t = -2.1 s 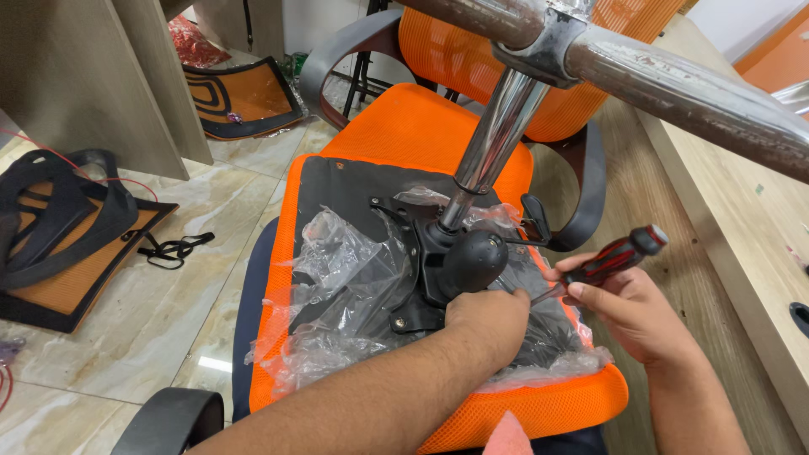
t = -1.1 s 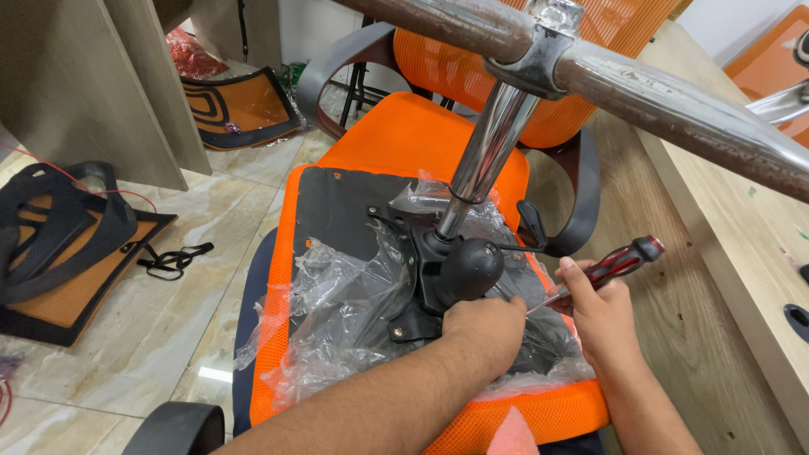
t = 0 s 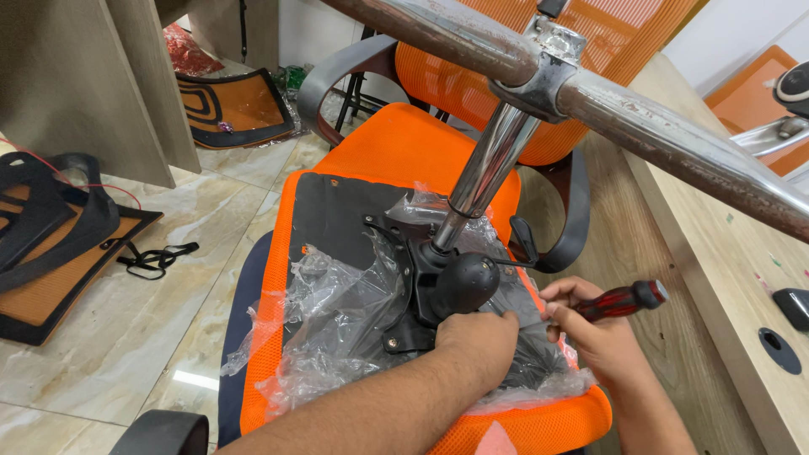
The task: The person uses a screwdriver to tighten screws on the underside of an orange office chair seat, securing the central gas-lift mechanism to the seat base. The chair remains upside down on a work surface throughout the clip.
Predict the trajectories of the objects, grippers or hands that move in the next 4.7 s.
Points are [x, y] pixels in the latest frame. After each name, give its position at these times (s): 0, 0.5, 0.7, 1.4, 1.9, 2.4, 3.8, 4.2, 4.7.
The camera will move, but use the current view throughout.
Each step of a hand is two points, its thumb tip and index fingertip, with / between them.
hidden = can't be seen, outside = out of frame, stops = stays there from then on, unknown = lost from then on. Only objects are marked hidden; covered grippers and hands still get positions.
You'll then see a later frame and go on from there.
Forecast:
red and black screwdriver: [604, 306] [598, 296] [596, 291] [594, 290] [590, 281] [603, 302] [587, 279] [590, 284] [599, 297]
right hand: [551, 309]/[545, 296] [561, 316]/[551, 300] [559, 278]/[550, 289] [565, 282]/[558, 285] [556, 278]/[552, 286] [558, 302]/[551, 289] [561, 278]/[552, 279] [557, 286]/[550, 288] [553, 297]/[550, 292]

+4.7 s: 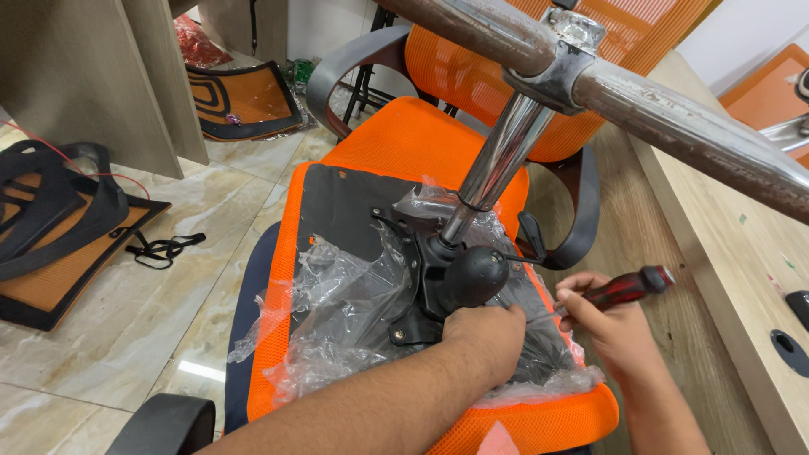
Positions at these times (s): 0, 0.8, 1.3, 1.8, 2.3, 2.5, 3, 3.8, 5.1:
red and black screwdriver: [609, 293] [593, 275] [594, 275] [589, 268] [600, 281] [598, 277] [596, 276] [585, 269] [597, 281]
right hand: [563, 293]/[559, 288] [570, 296]/[562, 278] [574, 296]/[559, 280] [552, 278]/[561, 279] [559, 281]/[561, 284] [571, 279]/[565, 274] [571, 270]/[570, 267] [571, 294]/[562, 269] [563, 279]/[563, 275]

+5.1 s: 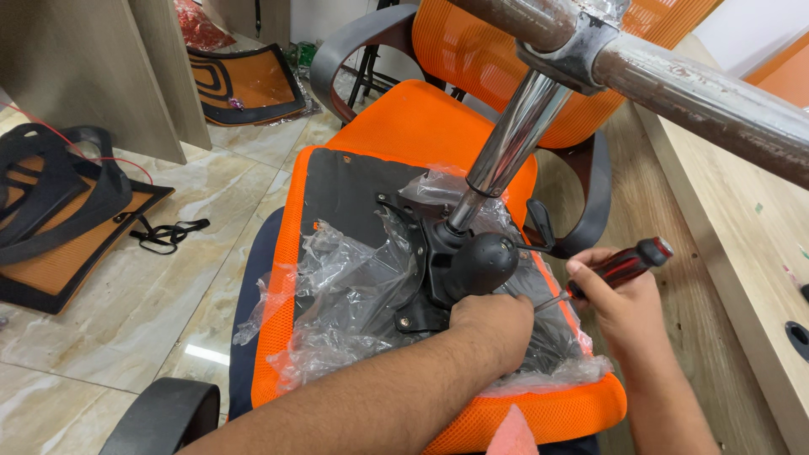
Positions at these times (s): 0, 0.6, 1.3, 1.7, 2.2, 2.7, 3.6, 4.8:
red and black screwdriver: [609, 270] [602, 264] [606, 266] [607, 269] [600, 269] [603, 267] [596, 261] [595, 258]
right hand: [574, 268]/[573, 264] [566, 268]/[577, 275] [568, 272]/[568, 268] [566, 274]/[581, 284] [562, 283]/[576, 283] [573, 288]/[570, 273] [565, 264]/[563, 264] [581, 270]/[578, 256]

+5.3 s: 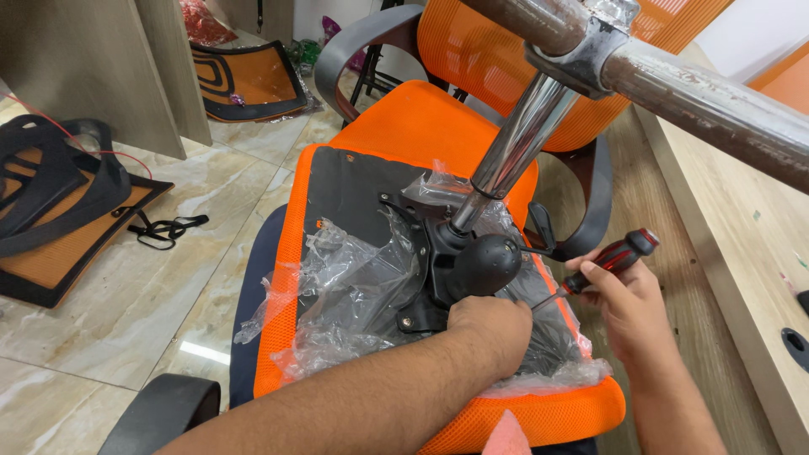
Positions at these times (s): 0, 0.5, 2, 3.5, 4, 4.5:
red and black screwdriver: [602, 265] [608, 269] [606, 268] [506, 251] stops
left hand: [497, 356]/[507, 322] [501, 352]/[510, 322] [481, 352]/[495, 339] [422, 318]/[427, 309] [432, 328]/[430, 313] [419, 324]/[428, 310]
right hand: [589, 265]/[590, 260] [590, 264]/[588, 264] [591, 262]/[581, 267] [501, 246]/[492, 236] [496, 246]/[499, 235] [498, 257]/[497, 241]

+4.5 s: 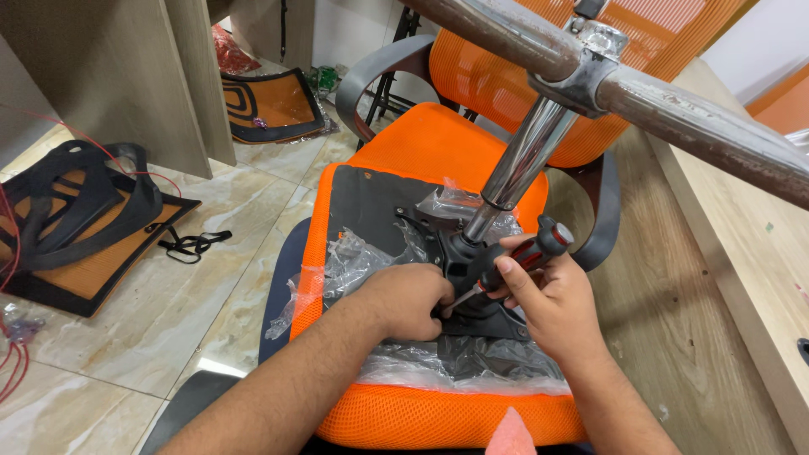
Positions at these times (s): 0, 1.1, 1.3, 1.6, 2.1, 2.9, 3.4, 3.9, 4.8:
red and black screwdriver: [516, 262] [502, 258] [508, 257] [504, 257] [502, 256] [492, 239] stops
left hand: [431, 328]/[439, 316] [428, 328]/[432, 316] [421, 331]/[428, 320] [417, 331]/[422, 321] [416, 327]/[423, 317] [424, 331]/[418, 319] [424, 331]/[424, 317] [426, 335]/[417, 319] [428, 332]/[425, 320]
right hand: [506, 263]/[505, 248] [487, 275]/[502, 237] [488, 267]/[503, 232] [484, 272]/[500, 230] [496, 258]/[507, 222] [492, 245]/[504, 193] [506, 233]/[527, 191] [505, 232]/[530, 190] [506, 222]/[514, 189]

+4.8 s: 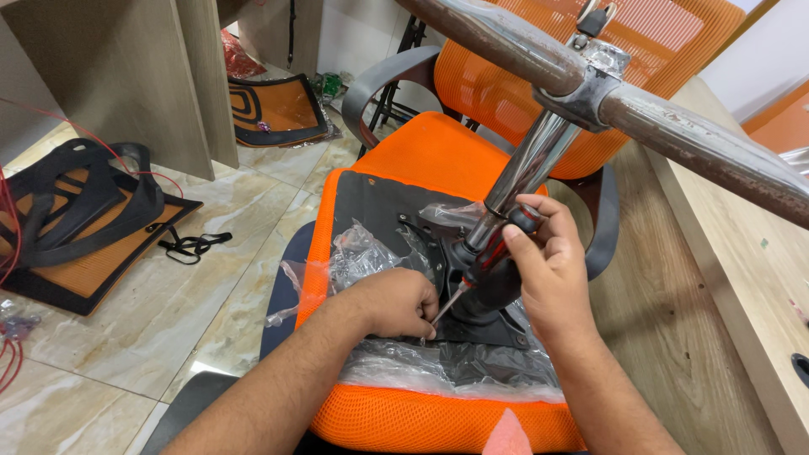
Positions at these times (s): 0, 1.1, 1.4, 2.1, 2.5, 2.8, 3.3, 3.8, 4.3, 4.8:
red and black screwdriver: [497, 250] [502, 259] [501, 254] [504, 255] [506, 256] [508, 256] [505, 254] [502, 254] [498, 253] [512, 259]
left hand: [429, 339]/[426, 327] [440, 332]/[435, 321] [443, 334]/[434, 319] [451, 329]/[432, 314] [452, 327]/[438, 316] [460, 323]/[447, 314] [450, 327]/[441, 316] [430, 339]/[427, 328] stops
right hand: [510, 232]/[519, 200] [507, 234]/[517, 205] [505, 233]/[508, 210] [507, 232]/[516, 206] [510, 232]/[515, 208] [514, 233]/[519, 209] [512, 237]/[517, 211] [514, 240]/[531, 204] [514, 245]/[530, 206] [549, 247]/[543, 206]

